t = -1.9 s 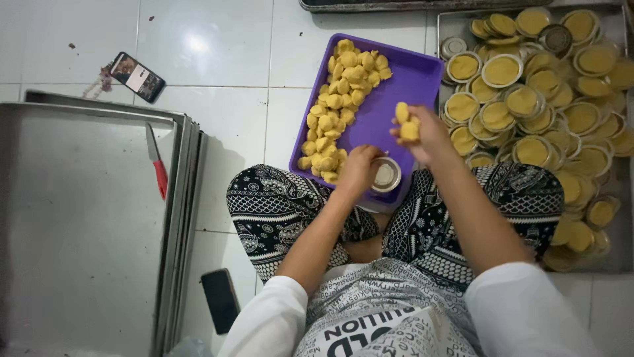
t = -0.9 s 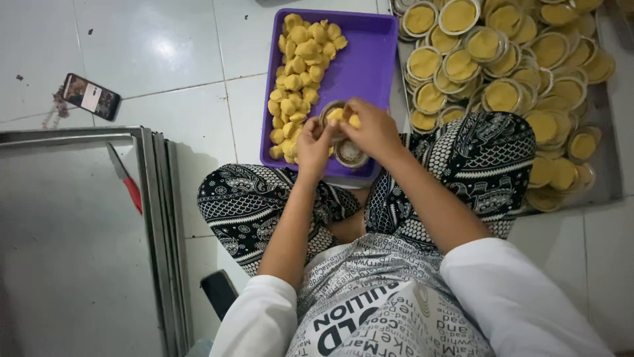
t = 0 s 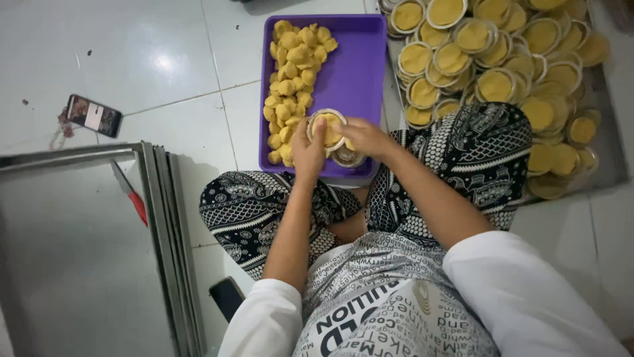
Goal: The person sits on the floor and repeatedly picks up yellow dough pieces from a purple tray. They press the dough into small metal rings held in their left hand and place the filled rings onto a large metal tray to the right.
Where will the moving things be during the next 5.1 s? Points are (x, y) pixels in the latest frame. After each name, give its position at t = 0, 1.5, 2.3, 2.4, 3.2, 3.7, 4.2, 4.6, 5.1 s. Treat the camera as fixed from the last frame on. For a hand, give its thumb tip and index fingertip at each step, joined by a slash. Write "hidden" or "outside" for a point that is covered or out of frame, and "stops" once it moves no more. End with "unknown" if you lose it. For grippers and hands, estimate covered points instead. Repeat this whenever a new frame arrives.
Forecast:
small metal ring mold: (327, 129) (475, 71) stops
small metal ring mold: (348, 155) (336, 125) (334, 125) (341, 130) hidden hidden hidden hidden hidden
small metal ring mold: hidden (349, 154) (349, 154) (349, 154) (353, 149) (334, 118) (335, 120) (340, 109) hidden
handful of yellow dough pieces: hidden (337, 126) (351, 148) (360, 137) (431, 53) (333, 118) (333, 119) (338, 109) hidden
left hand: (330, 123)/(327, 126) (331, 124)/(327, 128) (332, 127)/(319, 112) (336, 127)/(332, 114) (342, 137)/(339, 135) (328, 117)/(324, 123) (334, 122)/(329, 110) (299, 116)/(322, 126) (276, 113)/(282, 110)
right hand: (334, 130)/(328, 132) (340, 124)/(356, 108) (355, 122)/(346, 117) (346, 123)/(339, 125) (431, 50)/(442, 38) (333, 127)/(339, 105) (339, 116)/(336, 118) (348, 113)/(345, 103) (454, 24)/(451, 26)

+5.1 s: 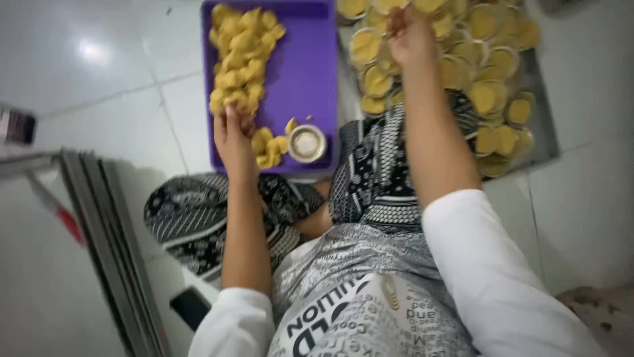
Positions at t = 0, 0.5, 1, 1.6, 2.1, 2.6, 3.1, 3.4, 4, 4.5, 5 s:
small metal ring mold: (306, 144) (306, 144) (306, 144) (306, 144) (301, 137) (290, 127) (299, 132) (297, 129) outside hidden hidden
handful of yellow dough pieces: (267, 147) (258, 153) (259, 154) (290, 94) (314, 112) (314, 119) (332, 156) (321, 155) (401, 44) (376, 49) (323, 103)
left hand: (228, 108)/(235, 104) (186, 113)/(202, 104) (186, 117)/(199, 107) (294, 125)/(298, 119) (293, 128)/(286, 128) (293, 122)/(289, 123) (295, 123)/(288, 109) (300, 125)/(279, 102) (305, 132)/(306, 122) (299, 134)/(292, 132) (301, 131)/(295, 133)
right hand: (408, 6)/(405, 8) (252, 143)/(244, 133) (245, 151)/(257, 138) (300, 77)/(293, 62) (314, 97)/(320, 82) (296, 119)/(303, 109) (305, 110)/(293, 123) (302, 110)/(299, 130) (414, 4)/(409, 16) (382, 35)/(378, 35) (321, 90)/(325, 85)

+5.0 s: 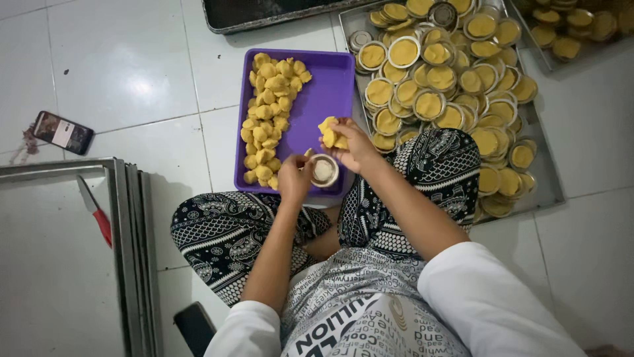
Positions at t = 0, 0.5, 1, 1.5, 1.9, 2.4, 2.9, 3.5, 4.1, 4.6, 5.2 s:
small metal ring mold: (323, 171) (307, 153) (305, 158) (307, 155) (304, 151) (349, 87) (419, 77) (419, 77) (419, 77) (419, 77) hidden
small metal ring mold: hidden (322, 179) (322, 179) (322, 179) (322, 179) (322, 179) (317, 166) (295, 139) (293, 144) (298, 146) (393, 61)
handful of yellow dough pieces: (332, 134) (314, 151) hidden hidden hidden (356, 112) (383, 91) (306, 138) hidden hidden (385, 94)
left hand: (312, 160)/(307, 161) (296, 147)/(297, 148) (298, 148)/(300, 146) (312, 155)/(300, 146) (313, 156)/(293, 142) (317, 162)/(318, 155) (310, 158)/(301, 159) (295, 137)/(294, 140) (278, 139)/(287, 138) (308, 154)/(291, 135) (312, 165)/(312, 155)
right hand: (331, 125)/(335, 121) (310, 155)/(309, 142) (308, 161)/(305, 159) (307, 145)/(305, 154) (308, 140)/(301, 145) (354, 90)/(355, 99) (388, 73)/(389, 77) (301, 150)/(303, 132) (298, 140)/(301, 146) (298, 138)/(301, 145) (397, 71)/(394, 80)

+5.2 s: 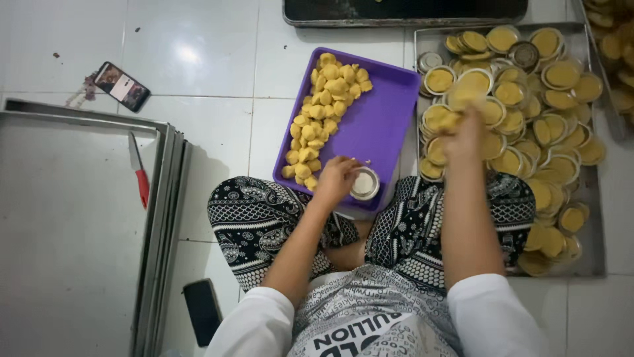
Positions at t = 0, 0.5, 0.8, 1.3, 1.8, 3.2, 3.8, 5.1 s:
small metal ring mold: (468, 91) (482, 110) (482, 110) (482, 110) (482, 110) (482, 110) (482, 110) hidden
small metal ring mold: (363, 183) (363, 183) (363, 183) (363, 183) (363, 183) (351, 151) (358, 162) (485, 110)
small metal ring mold: hidden hidden hidden hidden hidden (364, 185) (364, 185) (348, 147)
handful of yellow dough pieces: (448, 121) (412, 121) (373, 144) (372, 144) (374, 143) (353, 149) hidden (351, 149)
left hand: (357, 174)/(359, 164) (358, 171)/(355, 167) (360, 173)/(353, 169) (360, 171)/(360, 164) (356, 175)/(353, 172) (350, 148)/(348, 140) (353, 153)/(358, 146) (350, 143)/(343, 146)
right hand: (468, 101)/(461, 109) (411, 126)/(422, 124) (376, 141)/(383, 140) (374, 143)/(379, 139) (377, 141)/(382, 138) (363, 145)/(357, 157) (361, 146)/(353, 150) (349, 154)/(365, 139)

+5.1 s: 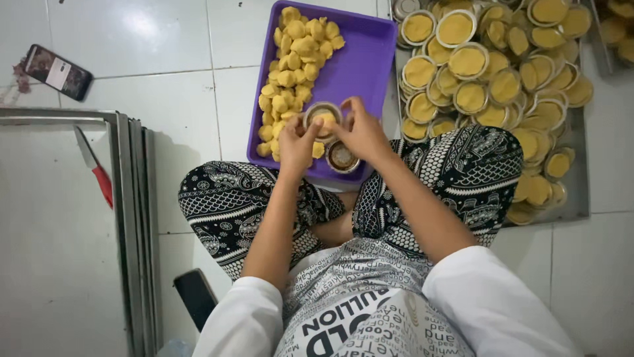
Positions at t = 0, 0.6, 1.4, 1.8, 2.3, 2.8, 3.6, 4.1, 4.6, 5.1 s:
small metal ring mold: (322, 121) (328, 125) (476, 26) (476, 26) (476, 26) (476, 26) (476, 26) (476, 26) hidden hidden
small metal ring mold: (343, 156) (343, 156) (343, 156) (343, 156) (343, 156) (344, 155) (336, 139) (345, 137) (495, 36) (490, 29)
small metal ring mold: hidden hidden hidden hidden hidden hidden (346, 162) (346, 162) (345, 158) (329, 126)
handful of yellow dough pieces: hidden hidden (322, 139) (305, 157) (307, 100) (365, 123) (367, 143) (368, 155) (475, 68) (353, 114)
left hand: (323, 117)/(317, 120) (315, 116)/(322, 111) (307, 115)/(306, 105) (282, 110)/(281, 100) (321, 122)/(323, 118) (336, 143)/(332, 139) (341, 136)/(328, 120) (340, 134)/(332, 120) (336, 147)/(340, 143) (321, 126)/(319, 133)
right hand: (323, 129)/(340, 109) (333, 132)/(333, 122) (359, 87)/(364, 71) (314, 164)/(294, 129) (307, 111)/(309, 99) (372, 118)/(368, 105) (337, 133)/(335, 142) (349, 117)/(339, 134) (481, 43)/(469, 50) (343, 118)/(351, 104)

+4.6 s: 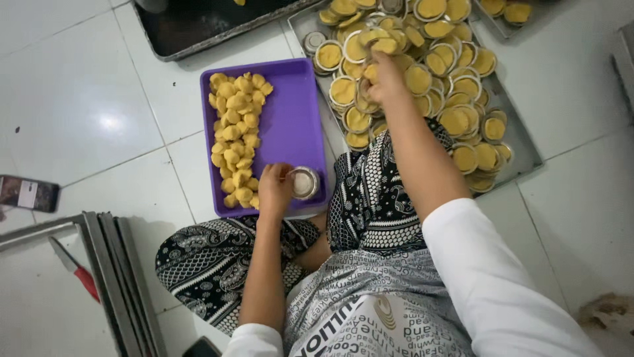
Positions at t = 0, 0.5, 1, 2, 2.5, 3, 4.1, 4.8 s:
small metal ring mold: (302, 182) (276, 159) (271, 157) (380, 33) hidden hidden hidden hidden
handful of yellow dough pieces: (371, 73) (275, 144) (259, 156) hidden hidden hidden hidden hidden
handful of yellow dough pieces: hidden hidden hidden hidden hidden (240, 104) (274, 107) (279, 151)
left hand: (289, 175)/(291, 170) (266, 161)/(267, 168) (271, 162)/(260, 147) (278, 162)/(280, 153) (245, 163)/(247, 162) (214, 158)/(213, 153) (215, 148)/(218, 144) (294, 177)/(292, 166)
right hand: (376, 51)/(371, 59) (281, 148)/(285, 135) (269, 153)/(281, 162) (361, 81)/(356, 43) (378, 111)/(390, 58) (253, 126)/(239, 103) (252, 141)/(239, 127) (265, 147)/(275, 146)

